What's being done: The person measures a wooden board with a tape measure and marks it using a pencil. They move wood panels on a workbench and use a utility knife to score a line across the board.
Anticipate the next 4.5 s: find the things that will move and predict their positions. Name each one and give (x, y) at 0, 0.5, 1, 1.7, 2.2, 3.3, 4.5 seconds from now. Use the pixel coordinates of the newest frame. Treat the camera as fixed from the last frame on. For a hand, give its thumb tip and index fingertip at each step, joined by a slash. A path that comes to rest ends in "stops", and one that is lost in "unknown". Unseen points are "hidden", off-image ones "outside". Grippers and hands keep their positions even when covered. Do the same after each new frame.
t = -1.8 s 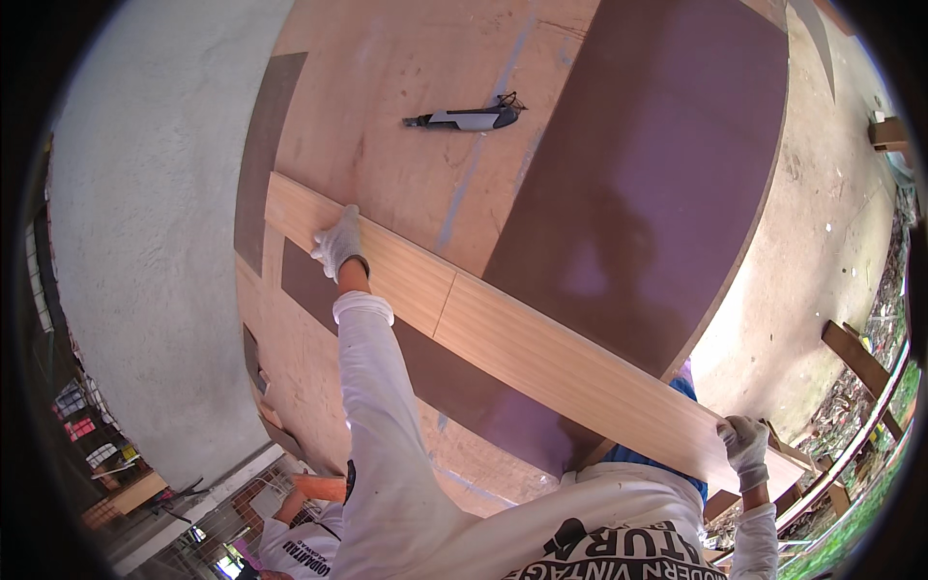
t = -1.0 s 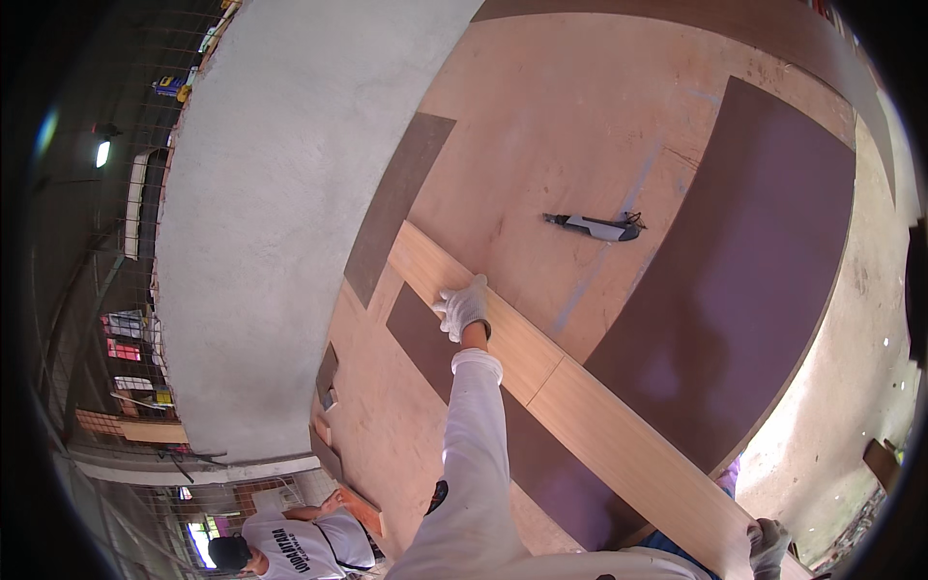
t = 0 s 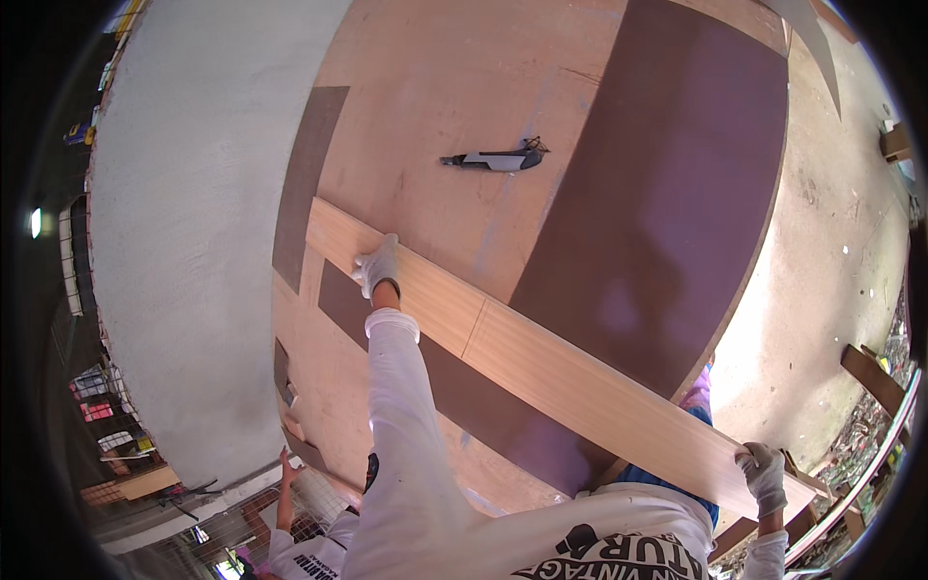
green tape measure with yellow blade: hidden hidden hidden hidden hidden (434, 549) (451, 558)
left hand: (394, 239)/(354, 261) (395, 234)/(356, 258) (393, 236)/(353, 258) (394, 241)/(354, 264) (396, 237)/(359, 260) (559, 473)/(516, 472) (477, 529)/(452, 512)
right hand: (738, 457)/(747, 453) (737, 457)/(745, 456) (736, 459)/(744, 458) (743, 458)/(748, 454) (745, 460)/(753, 448) (778, 422)/(781, 406) (517, 528)/(512, 518)

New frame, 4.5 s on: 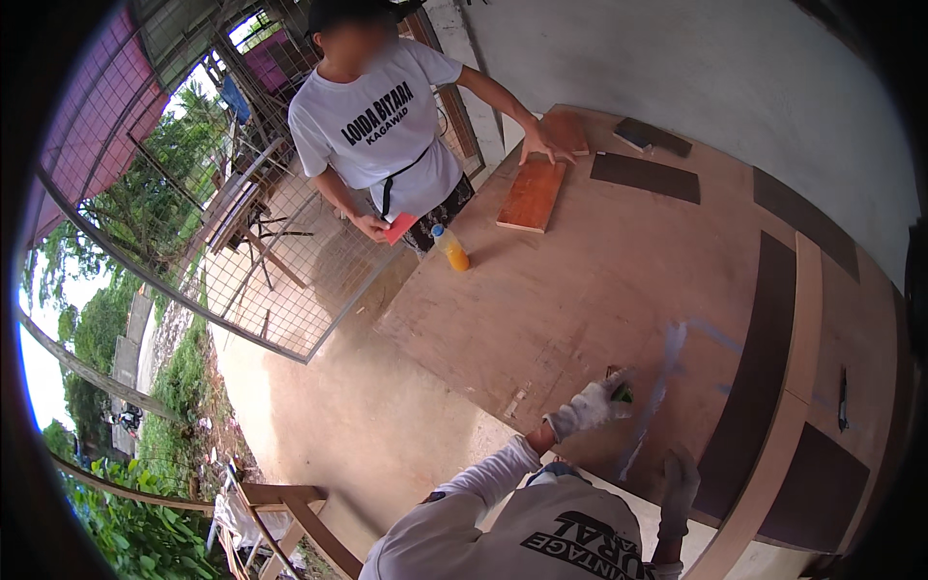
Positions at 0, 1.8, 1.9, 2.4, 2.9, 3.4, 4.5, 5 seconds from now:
green tape measure with yellow blade: (619, 393) (608, 465) (627, 463) (602, 463) (609, 421) (641, 392) (605, 344) (613, 347)
left hand: (632, 410)/(631, 371) (615, 465)/(612, 463) (648, 463)/(646, 461) (618, 469)/(616, 462) (593, 421)/(595, 416) (610, 384)/(610, 386) (597, 349)/(590, 350) (592, 349)/(587, 346)
right hand: (674, 463)/(675, 454) (829, 498)/(831, 496) (777, 498)/(773, 492) (759, 500)/(748, 510) (771, 490)/(762, 487) (726, 513)/(721, 504) (723, 504)/(717, 495) (722, 500)/(714, 492)

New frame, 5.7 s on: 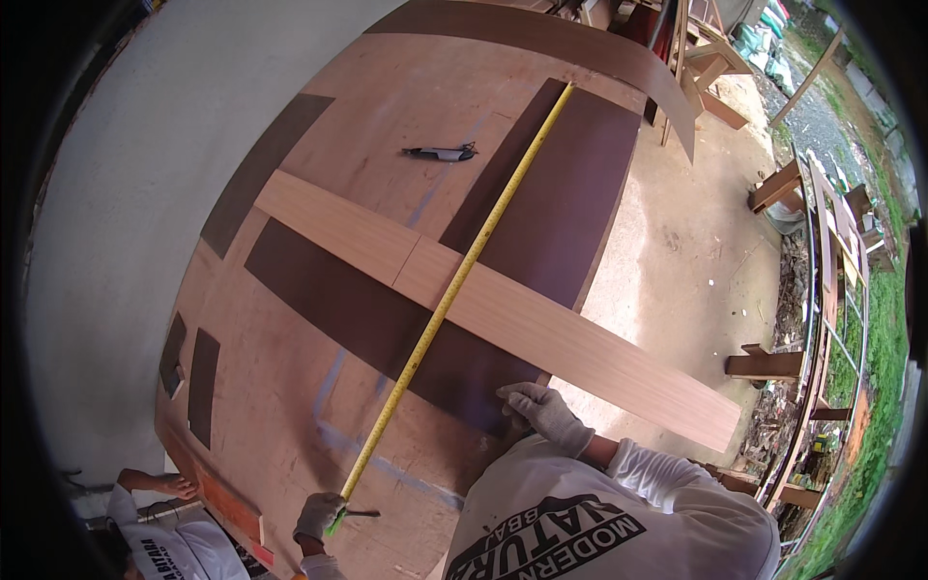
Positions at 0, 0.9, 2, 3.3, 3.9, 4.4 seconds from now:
long light wood-grain board: (467, 293) (467, 293) (449, 300) (450, 311) stops
green tape measure with yellow blade: (334, 516) (338, 521) (330, 538) (333, 527) (331, 518) (322, 513)
left hand: (345, 504)/(346, 509) (349, 506)/(349, 512) (342, 522)/(344, 525) (348, 512)/(349, 516) (345, 503)/(346, 507) (335, 498)/(337, 502)
right hand: (511, 398)/(499, 396) (572, 355)/(566, 346) (601, 351)/(600, 344) (593, 351)/(603, 361) stops

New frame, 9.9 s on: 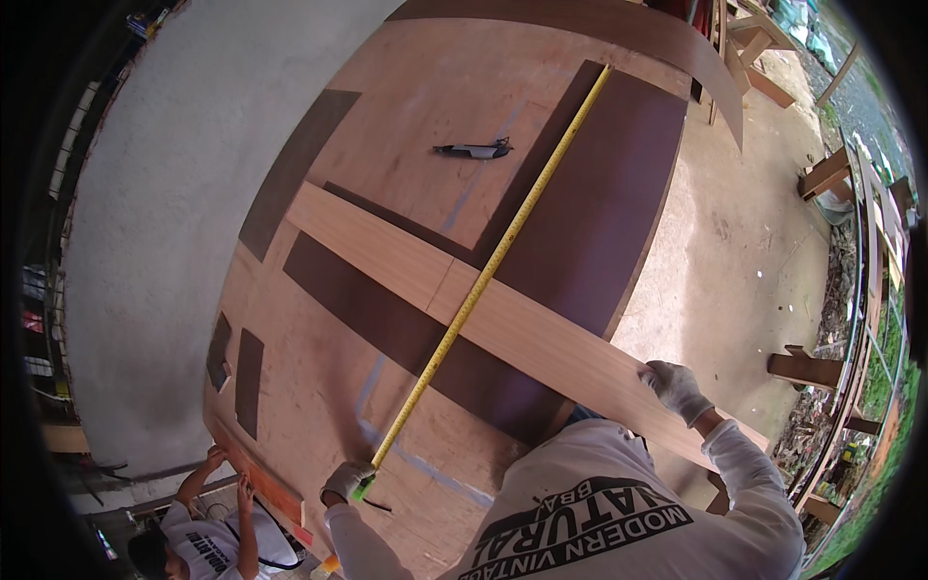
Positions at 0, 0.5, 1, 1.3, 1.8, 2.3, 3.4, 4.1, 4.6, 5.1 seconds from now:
green tape measure with yellow blade: (362, 484) (362, 487) (357, 495) (361, 480) (365, 486) (362, 486) (361, 486) (359, 487) (384, 445) (395, 432)
left hand: (374, 471)/(375, 473) (373, 470)/(376, 473) (372, 474)/(373, 478) (375, 464)/(377, 469) (376, 471)/(379, 474) (375, 467)/(377, 470) (374, 471)/(376, 473) (374, 472)/(376, 474) (381, 464)/(383, 461) (385, 458)/(391, 450)

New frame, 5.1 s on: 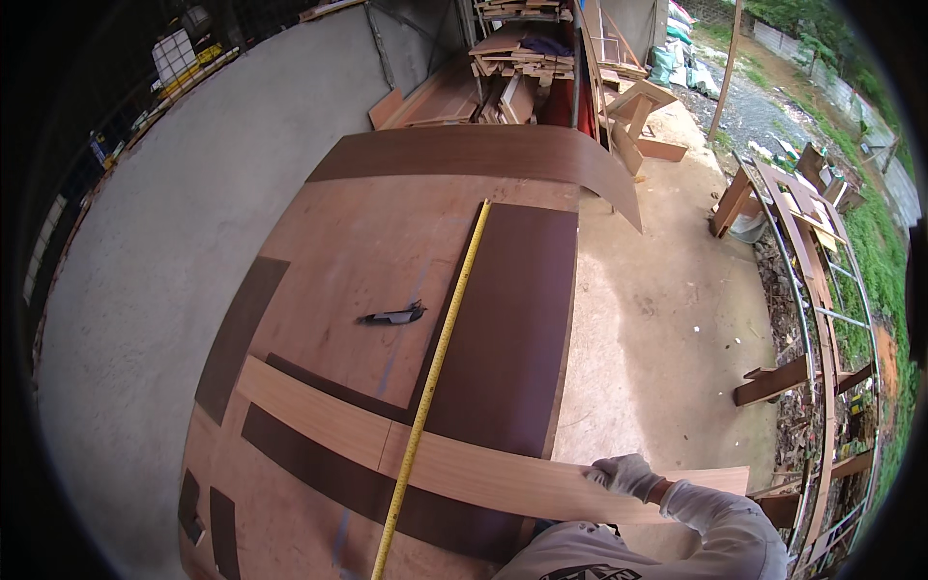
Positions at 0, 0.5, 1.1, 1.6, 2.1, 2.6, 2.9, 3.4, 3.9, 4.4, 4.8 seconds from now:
green tape measure with yellow blade: (377, 574) outside outside stops
right hand: (593, 477)/(597, 473) (592, 475)/(594, 473) (591, 474)/(594, 471) (593, 471)/(598, 469) (593, 473)/(599, 469) (593, 473)/(597, 471) (595, 473)/(598, 459) (603, 473)/(607, 446) (601, 474)/(606, 449) (608, 466)/(612, 448) (608, 469)/(617, 473)

